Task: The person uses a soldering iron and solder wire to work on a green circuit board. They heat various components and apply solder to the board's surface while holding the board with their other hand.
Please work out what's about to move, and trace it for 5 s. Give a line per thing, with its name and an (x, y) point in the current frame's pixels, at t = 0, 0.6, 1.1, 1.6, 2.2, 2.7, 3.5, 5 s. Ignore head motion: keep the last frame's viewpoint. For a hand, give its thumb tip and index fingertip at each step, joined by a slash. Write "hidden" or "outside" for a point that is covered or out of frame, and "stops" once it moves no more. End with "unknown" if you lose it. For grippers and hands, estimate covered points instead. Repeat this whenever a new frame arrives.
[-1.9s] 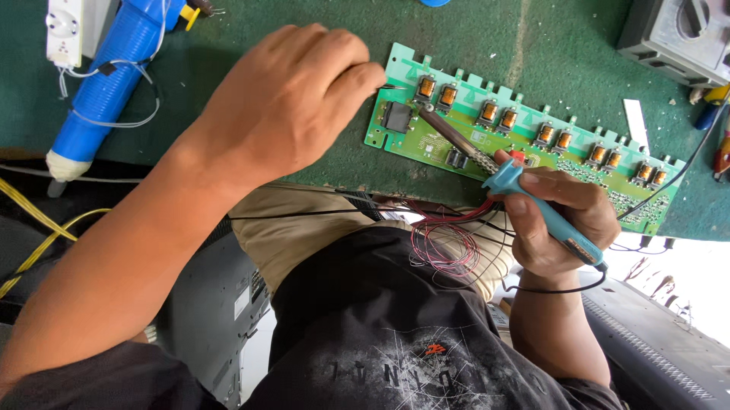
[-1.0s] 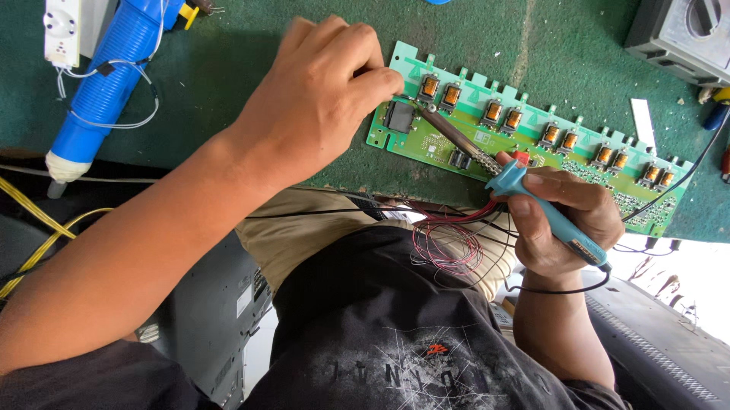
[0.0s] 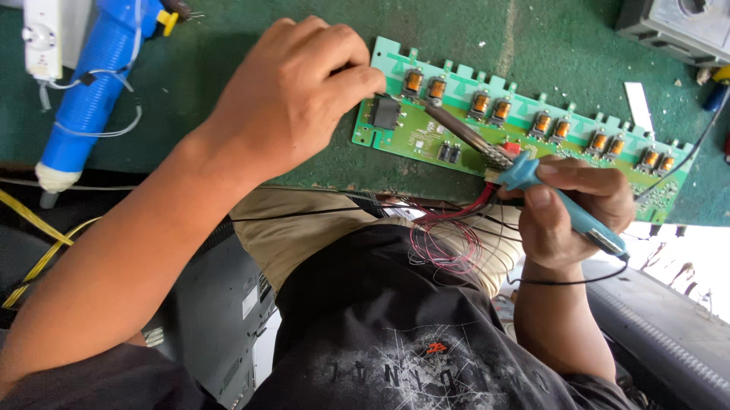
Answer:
light blue soldering iron: (520, 174) (535, 156) (525, 168) (520, 169) (515, 169) (516, 174) (529, 174) (556, 96)
black tweezers: (384, 96) (388, 85) (394, 87) (399, 90) (397, 88) (394, 88) (390, 87) (394, 36)
left hand: (360, 77)/(371, 83) (360, 70)/(379, 75) (368, 76)/(386, 81) (367, 72)/(377, 86) (367, 76)/(383, 85) (358, 74)/(377, 84) (357, 75)/(374, 82) (370, 36)/(388, 30)
right hand: (541, 187)/(552, 179) (560, 174)/(565, 166) (548, 179)/(556, 173) (542, 179)/(551, 177) (533, 183)/(542, 180) (530, 187)/(543, 185) (550, 187)/(558, 186) (571, 98)/(577, 87)

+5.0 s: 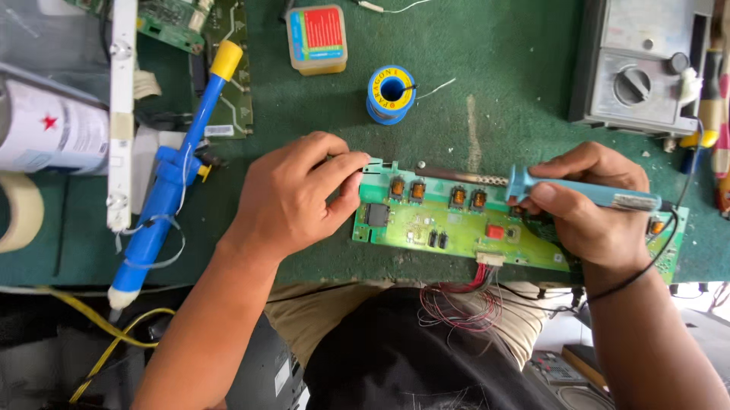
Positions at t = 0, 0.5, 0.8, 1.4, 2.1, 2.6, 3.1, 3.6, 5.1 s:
light blue soldering iron: (522, 186) (519, 187) (536, 179) (539, 168) (522, 175) (521, 176) (519, 175) (511, 174) (517, 170)
black tweezers: (370, 166) (347, 122) (380, 102) (323, 173) (330, 188) (332, 188) (347, 188) (362, 189) (331, 214)
blue solder wire spool: (390, 95) (390, 95) (389, 100) (339, 175) (348, 185) (349, 184) (306, 131) stops
left hand: (351, 169)/(364, 163) (363, 150)/(353, 91) (391, 126)/(386, 71) (326, 171)/(357, 139) (326, 176)/(365, 147) (328, 176)/(367, 147) (328, 149)/(310, 85) (338, 192)/(348, 187) (346, 215)/(342, 195)
right hand: (535, 188)/(540, 176) (534, 194)/(538, 178) (555, 179)/(555, 171) (560, 163)/(557, 156) (542, 169)/(539, 161) (541, 170)/(536, 162) (535, 167)/(534, 161) (526, 165)/(525, 163) (537, 158)/(537, 157)

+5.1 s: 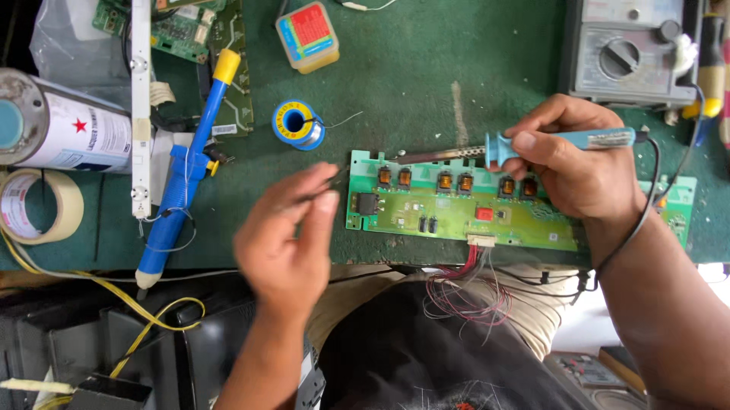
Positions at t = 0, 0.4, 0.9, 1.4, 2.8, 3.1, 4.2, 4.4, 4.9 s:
light blue soldering iron: (502, 150) (497, 150) (493, 150) (493, 150) (497, 151) (498, 151) (528, 147) (534, 208) (500, 219)
black tweezers: (314, 194) (360, 199) (363, 198) (310, 188) (352, 176) (354, 177) (350, 176) (346, 176) (357, 178)
left hand: (327, 194)/(322, 176) (367, 198)/(359, 179) (373, 197)/(365, 177) (325, 191)/(315, 188) (327, 178)/(342, 172) (332, 176)/(342, 175) (340, 179)/(341, 176) (340, 176)/(336, 178) (340, 174)/(343, 175)
right hand: (519, 136)/(522, 136) (511, 141)/(512, 138) (508, 140)/(510, 138) (507, 141)/(512, 139) (511, 140)/(513, 138) (513, 139)/(514, 138) (549, 145)/(549, 137) (554, 215)/(553, 195) (518, 234)/(528, 220)

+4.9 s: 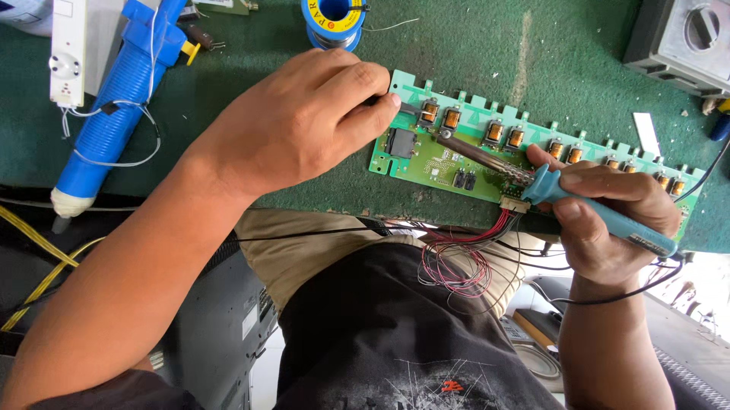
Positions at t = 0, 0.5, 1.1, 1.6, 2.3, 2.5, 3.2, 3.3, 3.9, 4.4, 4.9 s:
light blue soldering iron: (544, 186) (540, 190) (538, 190) (533, 189) (545, 192) (566, 187) (590, 186) (599, 186) (622, 234) (614, 268) (647, 220)
long green circuit board: (521, 162) (521, 162) (521, 162) (521, 162) (521, 162) (521, 162) (521, 162) (521, 162) (518, 181) (409, 155) (499, 139)
black tweezers: (401, 107) (405, 110) (404, 106) (404, 103) (396, 79) (404, 67) outside outside hidden hidden (434, 258)
small copper coil transformer: (429, 113) (429, 113) (429, 113) (429, 107) (429, 82) (440, 69) (500, 18) (500, 18) (500, 18) (500, 18) hidden
left hand: (377, 98)/(384, 100) (376, 95)/(379, 103) (380, 98)/(383, 102) (383, 95)/(383, 97) (373, 76)/(385, 73) (379, 58)/(397, 60) outside outside (363, 229)/(404, 106) (343, 297)/(277, 238) (441, 290)/(427, 250)
right hand: (567, 204)/(575, 190) (562, 207)/(571, 194) (559, 211)/(567, 197) (551, 213)/(561, 196) (569, 210)/(573, 200) (597, 207)/(594, 195) (606, 203)/(608, 193) (621, 202)/(617, 192) (645, 265)/(628, 230) (645, 316)/(624, 272) (665, 265)/(639, 239)

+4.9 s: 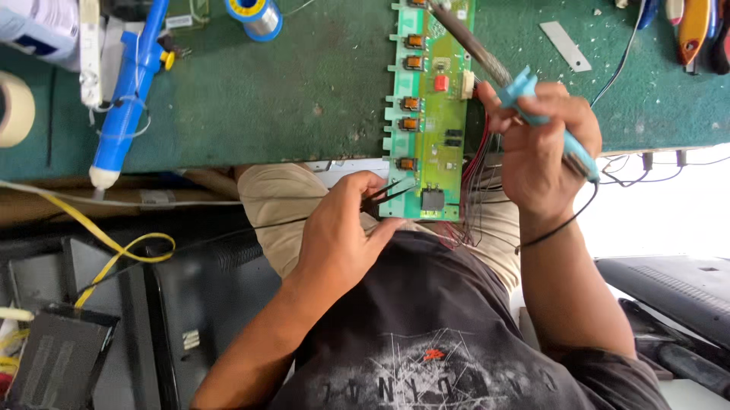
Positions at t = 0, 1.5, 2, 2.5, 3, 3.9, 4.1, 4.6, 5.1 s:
light blue soldering iron: (519, 91) (544, 116) (542, 124) (572, 191) (553, 185) (517, 197) (515, 198) stops
long green circuit board: (431, 85) outside stops
black tweezers: (386, 194) (320, 8) (317, 32) (318, 81) (309, 105) (355, 166) stops
small copper coil transformer: hidden (360, 25) (357, 57) (360, 109) (364, 127) (381, 118) (382, 117) (377, 115) (375, 118)
left hand: (401, 224)/(376, 187) (344, 39)/(366, 42) (340, 68)/(373, 73) (343, 119)/(370, 114) (352, 141)/(370, 131) (383, 128)/(372, 104) (383, 129)/(372, 104) (379, 128)/(369, 105) (378, 128)/(366, 107)
right hand: (546, 125)/(525, 113) (508, 170)/(529, 141) (532, 177)/(530, 141) (591, 220)/(598, 196) (578, 210)/(585, 197) (550, 220)/(551, 204) (548, 218)/(548, 205) (545, 217)/(541, 204) (544, 219)/(540, 205)

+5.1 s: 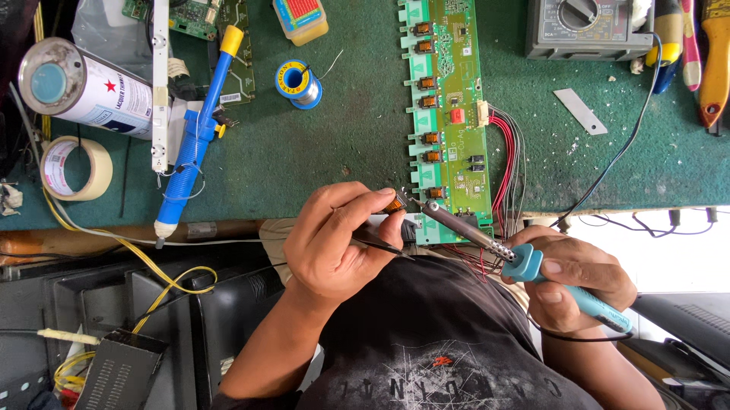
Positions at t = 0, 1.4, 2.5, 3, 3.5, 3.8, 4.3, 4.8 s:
light blue soldering iron: (522, 263) (527, 266) (652, 260) (638, 252) (552, 233) (512, 230) (548, 224) (495, 225)
black tweezers: (379, 244) hidden (428, 221) (425, 218) (348, 169) (364, 190) (337, 150) (288, 75)
small copper coil transformer: (394, 204) (406, 214) (443, 199) (450, 194) (379, 152) (359, 148) stops
left hand: (397, 207)/(386, 193) (404, 224)/(399, 207) (428, 223)/(436, 207) (429, 220)/(436, 201) (372, 170)/(368, 156) (373, 187)/(371, 173) (350, 150)/(343, 135) (319, 98)/(285, 74)
right hand: (554, 287)/(551, 272) (562, 292)/(557, 275) (690, 282)/(698, 279) (677, 273)/(671, 269) (541, 271)/(551, 250) (476, 254)/(506, 246) (508, 250)/(539, 238) (478, 245)/(483, 239)

